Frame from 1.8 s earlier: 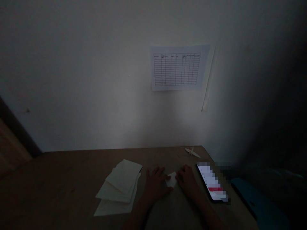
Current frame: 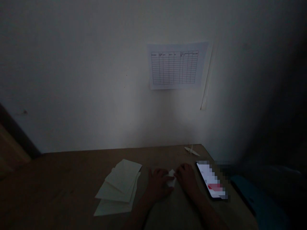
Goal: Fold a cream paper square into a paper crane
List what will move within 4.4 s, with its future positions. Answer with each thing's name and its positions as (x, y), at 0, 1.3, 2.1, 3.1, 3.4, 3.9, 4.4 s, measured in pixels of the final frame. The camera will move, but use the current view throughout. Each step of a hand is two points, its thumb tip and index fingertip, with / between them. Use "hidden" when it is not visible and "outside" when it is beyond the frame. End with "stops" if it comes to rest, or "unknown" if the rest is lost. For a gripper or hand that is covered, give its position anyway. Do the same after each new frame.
left hand: (174, 191)/(174, 179) (173, 193)/(174, 175) (174, 193)/(174, 176) (171, 184)/(173, 176) stops
right hand: (177, 174)/(177, 173) (176, 177)/(177, 175) (179, 173)/(178, 173) (177, 178)/(178, 173) (177, 184)/(178, 172) (175, 190)/(177, 170) (175, 183)/(176, 173)

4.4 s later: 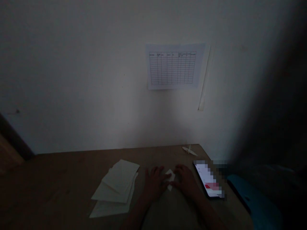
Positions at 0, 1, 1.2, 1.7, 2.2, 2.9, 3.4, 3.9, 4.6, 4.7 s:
left hand: (169, 183)/(170, 175) (169, 183)/(171, 175) (169, 183)/(171, 175) (168, 183)/(170, 175) (167, 183)/(170, 174) (162, 187)/(165, 174) (160, 186)/(164, 176) (163, 181)/(164, 178) stops
right hand: (173, 183)/(173, 172) (177, 174)/(174, 172) (176, 174)/(174, 173) (175, 183)/(174, 173) (172, 193)/(172, 173) (175, 178)/(171, 177) (175, 179)/(170, 176) (175, 181)/(169, 175) (171, 187)/(170, 178) (171, 186)/(170, 179)

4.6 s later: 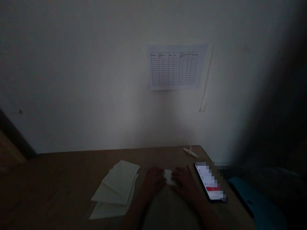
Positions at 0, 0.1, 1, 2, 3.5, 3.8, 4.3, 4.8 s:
right hand: (172, 188)/(171, 180) (172, 188)/(171, 181) (174, 182)/(171, 178) stops

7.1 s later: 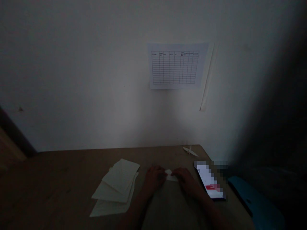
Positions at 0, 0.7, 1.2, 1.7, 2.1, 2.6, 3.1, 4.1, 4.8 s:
left hand: (164, 179)/(166, 175) (163, 180)/(166, 175) (162, 176)/(165, 176) (164, 180)/(166, 175) (168, 193)/(166, 175) (168, 189)/(166, 174) (164, 179)/(165, 174) (162, 179)/(166, 175) (170, 197)/(167, 175)
right hand: (183, 183)/(172, 176) (179, 181)/(172, 175) stops

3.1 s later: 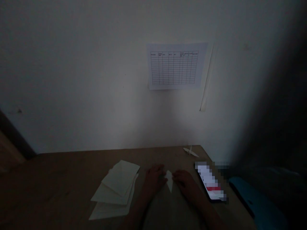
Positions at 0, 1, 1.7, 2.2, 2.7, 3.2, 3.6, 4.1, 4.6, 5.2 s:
left hand: (164, 180)/(165, 175) (163, 180)/(166, 176) (170, 199)/(167, 176) (168, 189)/(168, 176) (162, 179)/(167, 176) (168, 194)/(167, 175) (165, 181)/(167, 175) (163, 178)/(167, 173) (169, 193)/(167, 173) (168, 184)/(167, 170)
right hand: (178, 182)/(172, 179) (178, 182)/(172, 179) (178, 182)/(172, 179) (175, 176)/(172, 175) (175, 187)/(172, 176) (174, 193)/(172, 176) (176, 178)/(173, 176) (175, 176)/(173, 174) (175, 189)/(171, 174) (173, 182)/(171, 172)

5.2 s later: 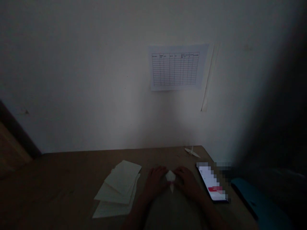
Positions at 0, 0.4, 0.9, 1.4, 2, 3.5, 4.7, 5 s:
left hand: (170, 184)/(168, 171) (166, 183)/(168, 172) (166, 183)/(168, 170) (165, 183)/(169, 171) (167, 184)/(170, 177) stops
right hand: (175, 183)/(173, 173) (175, 180)/(172, 173) (176, 180)/(173, 172) (177, 180)/(173, 173) (176, 179)/(171, 177) (178, 179)/(171, 178) (176, 179)/(170, 180) (176, 180)/(169, 179)

